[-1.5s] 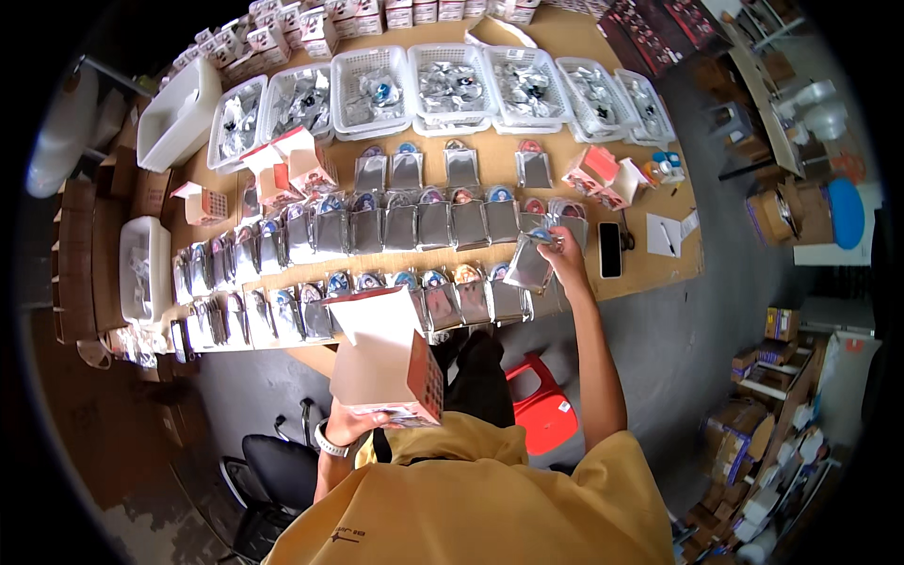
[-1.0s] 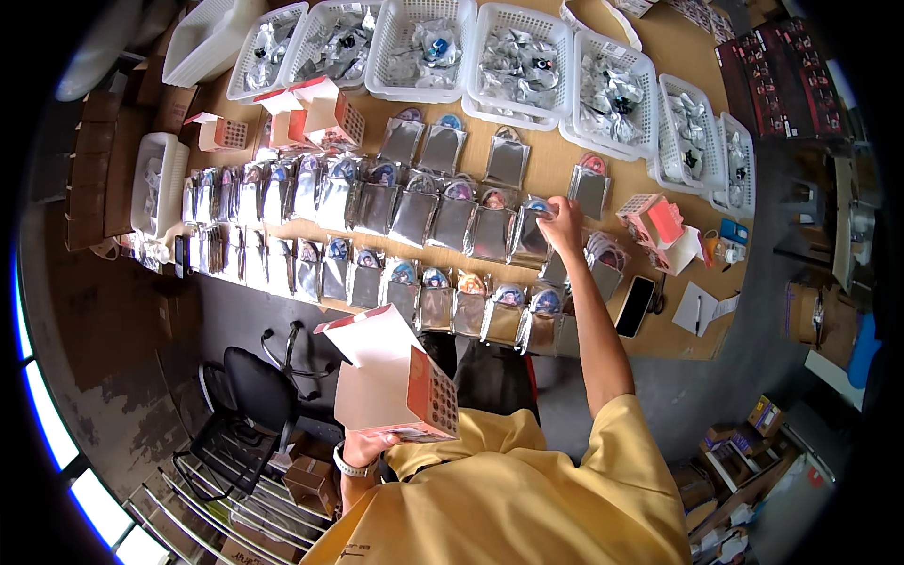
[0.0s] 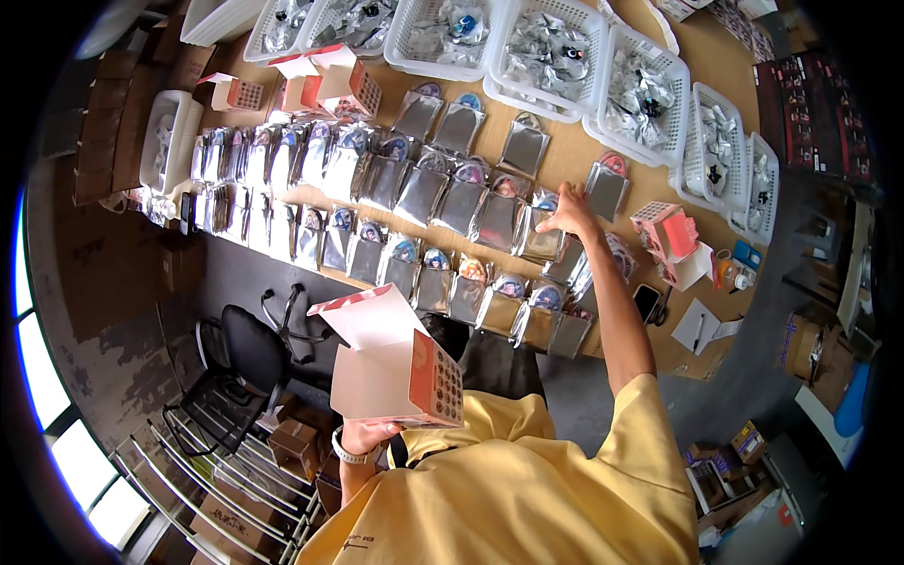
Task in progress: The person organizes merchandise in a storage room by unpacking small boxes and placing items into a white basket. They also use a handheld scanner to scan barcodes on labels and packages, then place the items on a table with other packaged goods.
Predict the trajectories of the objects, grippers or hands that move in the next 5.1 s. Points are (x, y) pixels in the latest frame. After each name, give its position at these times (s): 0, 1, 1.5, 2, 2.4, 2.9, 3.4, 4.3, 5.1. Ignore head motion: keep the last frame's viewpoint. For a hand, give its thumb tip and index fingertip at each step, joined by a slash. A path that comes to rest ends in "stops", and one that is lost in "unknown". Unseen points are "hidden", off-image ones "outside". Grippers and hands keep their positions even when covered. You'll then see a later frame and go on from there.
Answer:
small red and white carton: (395, 367) (392, 383) (391, 385) (398, 366) (458, 347) (476, 385) (473, 387) (451, 416) (455, 438)
stack of silver foil packets: (541, 230) (538, 237) (542, 236) (581, 228) (569, 441) (460, 493) (454, 468) (404, 492) (418, 499)
left hand: (394, 428)/(394, 396) (394, 444)/(390, 406) (392, 443)/(390, 410) (422, 426)/(381, 364) (469, 397)/(409, 333) (486, 422)/(445, 382) (471, 422)/(434, 385) (458, 445)/(383, 441) (466, 453)/(375, 454)
right hand: (541, 229)/(562, 192) (541, 235)/(562, 195) (545, 234)/(554, 194) (600, 232)/(604, 197) (611, 420)/(647, 324) (521, 433)/(510, 401) (501, 424)/(518, 357) (461, 474)/(439, 429) (466, 480)/(467, 451)

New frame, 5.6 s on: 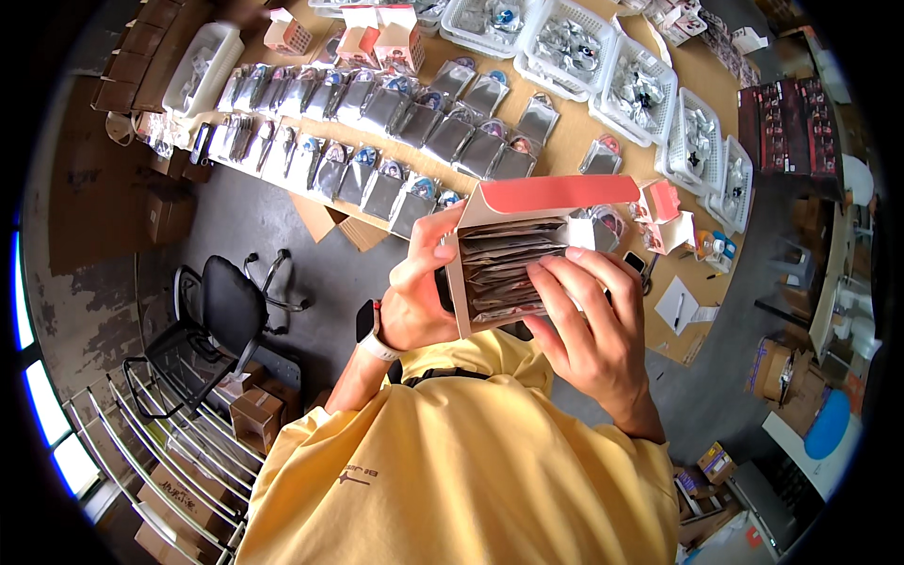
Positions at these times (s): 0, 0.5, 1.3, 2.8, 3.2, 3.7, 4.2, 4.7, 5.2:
small red and white carton: (517, 258) (521, 254) (537, 264) (397, 293) (355, 298) (358, 310) (357, 320) (358, 313) (342, 295)
stack of silver foil packets: (511, 268) (518, 266) (531, 276) (390, 306) (347, 314) (343, 326) (344, 334) (348, 329) (340, 314)
left hand: (514, 313)/(452, 244) (518, 310)/(460, 245) (520, 321)/(483, 257) (409, 340)/(323, 287) (380, 346)/(283, 295) (376, 356)/(291, 303) (378, 361)/(292, 312) (380, 348)/(306, 301) (371, 344)/(297, 279)
right hand: (532, 312)/(541, 272) (548, 316)/(547, 293) (553, 317)/(562, 297) (403, 349)/(397, 305) (370, 347)/(362, 321) (375, 359)/(358, 341) (373, 352)/(360, 333) (371, 332)/(372, 322) (353, 297)/(357, 287)

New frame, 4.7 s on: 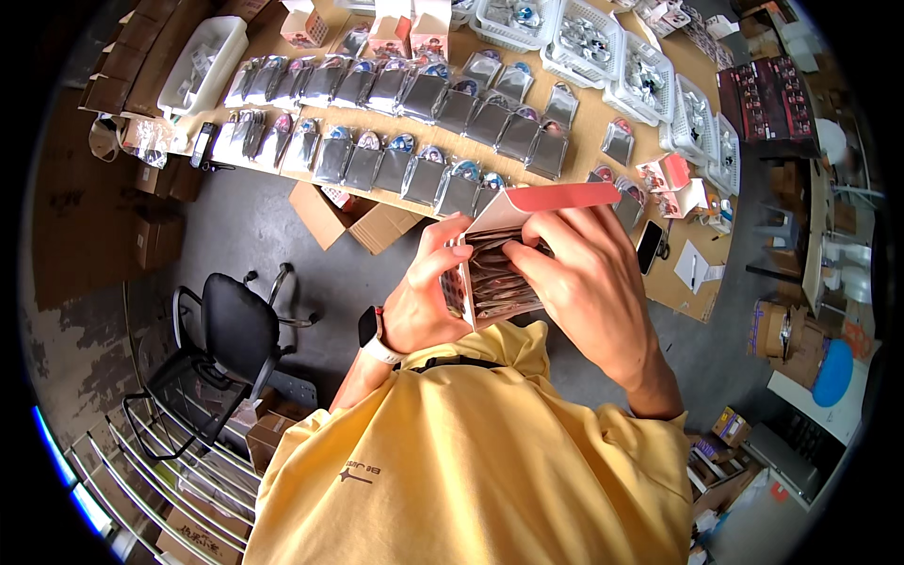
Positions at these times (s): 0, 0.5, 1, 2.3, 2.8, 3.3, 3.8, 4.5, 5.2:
small red and white carton: (503, 261) (496, 237) (498, 226) (522, 253) (484, 284) (293, 347) (190, 360) (141, 203) (231, 46)
stack of silver foil packets: (497, 278) (493, 258) (493, 246) (533, 238) (491, 293) (291, 353) (186, 364) (137, 203) (229, 44)
left hand: (506, 307)/(468, 243) (498, 303)/(448, 221) (502, 292)/(441, 209) (521, 307)/(507, 211) (508, 353)/(472, 277) (337, 389)/(277, 352) (220, 388)/(182, 359) (148, 232)/(132, 197) (169, 114)/(174, 93)
right hand: (535, 272)/(534, 261) (523, 233)/(530, 220) (534, 230)/(525, 210) (578, 282)/(540, 210) (544, 339)/(516, 263) (347, 375)/(305, 324) (221, 378)/(186, 347) (158, 227)/(146, 187) (227, 69)/(244, 42)

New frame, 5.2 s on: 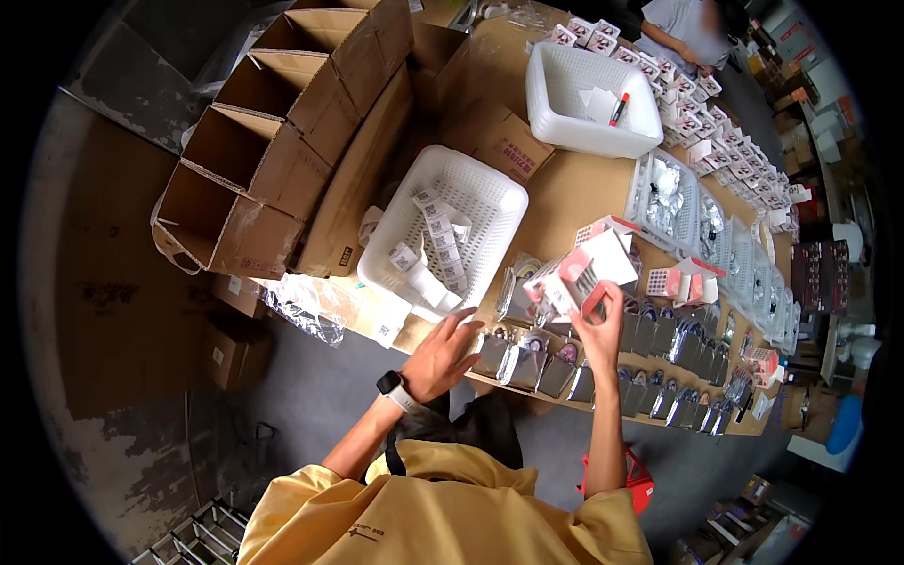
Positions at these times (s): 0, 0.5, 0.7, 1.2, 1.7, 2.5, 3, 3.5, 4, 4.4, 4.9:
small red and white carton: (576, 280) (567, 241) (577, 198) (573, 184) stops
stack of silver foil packets: (582, 281) (571, 236) (578, 193) stops
strip of white barcode labels: (432, 292) (432, 292) (432, 292) (432, 292) (385, 325) (377, 332) (403, 346) (399, 347) (382, 323) (385, 330) (364, 313)
left hand: (477, 357)/(481, 323) (432, 261)/(422, 231) (441, 278)/(439, 246) (419, 301)/(423, 276) (388, 337)/(377, 323) (379, 296)/(381, 291) (389, 331)/(388, 317) (365, 363)/(384, 336) (366, 319)/(385, 315) (366, 305)/(396, 303) (347, 288)/(374, 289)
right hand: (570, 314)/(599, 285) (559, 264)/(591, 240) (570, 218)/(595, 199) (579, 217)/(587, 185) (419, 358)/(419, 348) (412, 426)/(410, 409) (404, 392)/(415, 374) (392, 342)/(405, 323) (379, 342)/(386, 341) (391, 349)/(388, 352) (447, 361)/(453, 364)

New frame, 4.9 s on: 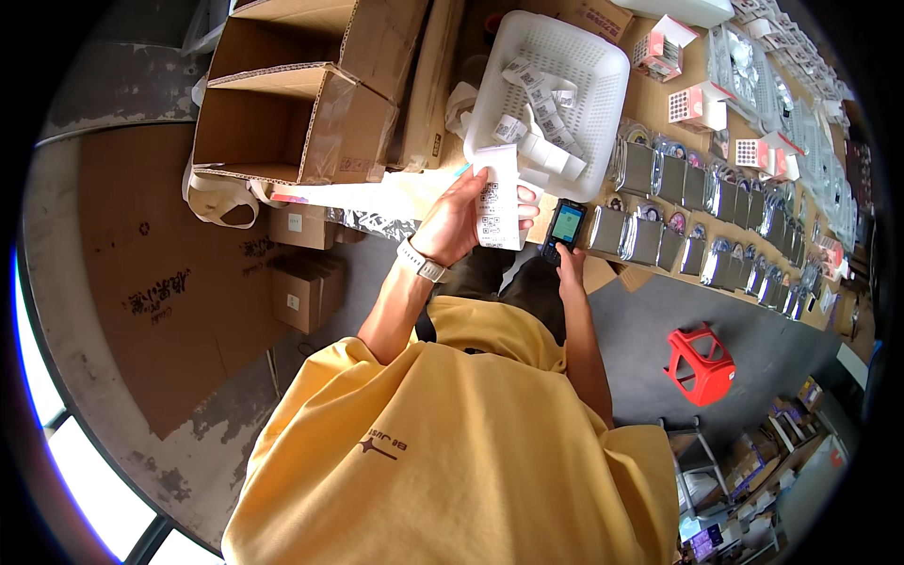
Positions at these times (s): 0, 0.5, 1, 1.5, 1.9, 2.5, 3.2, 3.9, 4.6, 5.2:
strip of white barcode labels: (496, 198) (497, 193) (498, 187) (526, 172) (534, 174) (532, 168) (489, 165) (484, 215) (486, 225) (485, 226)
black handheld barcode scanner: (564, 230) (546, 227) (571, 259) (571, 296) (535, 296) (541, 284) (552, 236) (557, 229) stops
left hand: (483, 169)/(512, 165) (482, 167)/(510, 156) (487, 160)/(511, 150) (521, 152)/(542, 142) (525, 150)/(555, 154) (520, 144)/(550, 144) (466, 132)/(498, 121) (479, 196)/(498, 212) (483, 206)/(494, 213) (484, 207)/(490, 224)
right hand: (558, 243)/(562, 246) (567, 223)/(563, 221) (588, 259)/(566, 247) (570, 331)/(571, 274) (543, 331)/(531, 271) (544, 320)/(541, 262) (569, 231)/(563, 230) (496, 234)/(507, 205) (500, 237)/(508, 216) (499, 238)/(504, 221)

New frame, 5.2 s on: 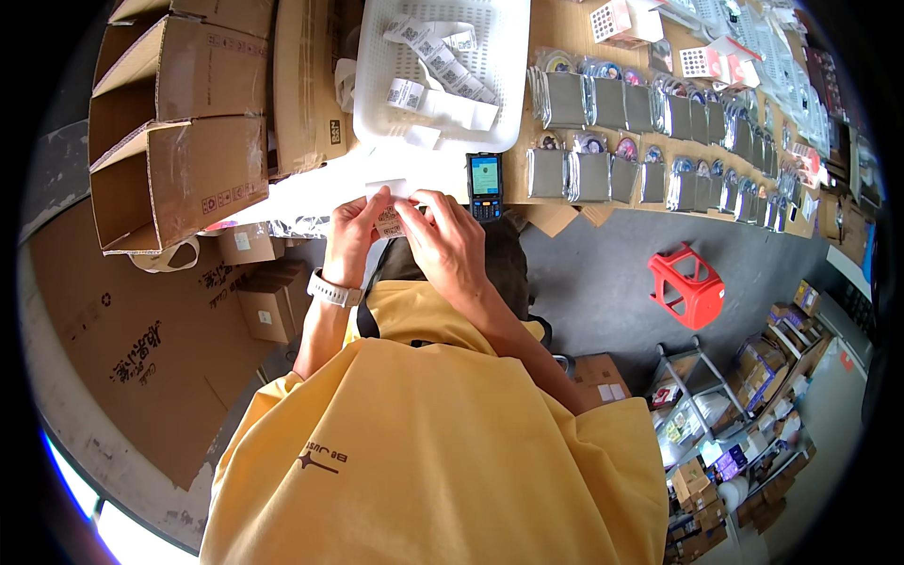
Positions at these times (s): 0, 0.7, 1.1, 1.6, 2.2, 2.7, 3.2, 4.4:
strip of white barcode labels: (387, 210) (386, 218) (385, 218) (390, 214) (385, 195) (389, 114) (396, 101) (382, 109)
single white barcode sticker: hidden hidden hidden hidden (410, 239) (549, 210) (567, 239) (631, 283)
left hand: (382, 189)/(396, 206) (379, 195)/(394, 203) (380, 194)/(399, 200) (385, 187)/(406, 193) (372, 163)/(393, 168) (397, 54)/(398, 50) (419, 53)/(409, 36) (554, 102)/(499, 97)
right hand: (407, 219)/(403, 202) (409, 218)/(404, 203) (415, 222)/(405, 206) (422, 227)/(416, 212) (434, 253)/(437, 246) (555, 230)/(566, 223) (576, 257)/(585, 252) (631, 292)/(637, 290)

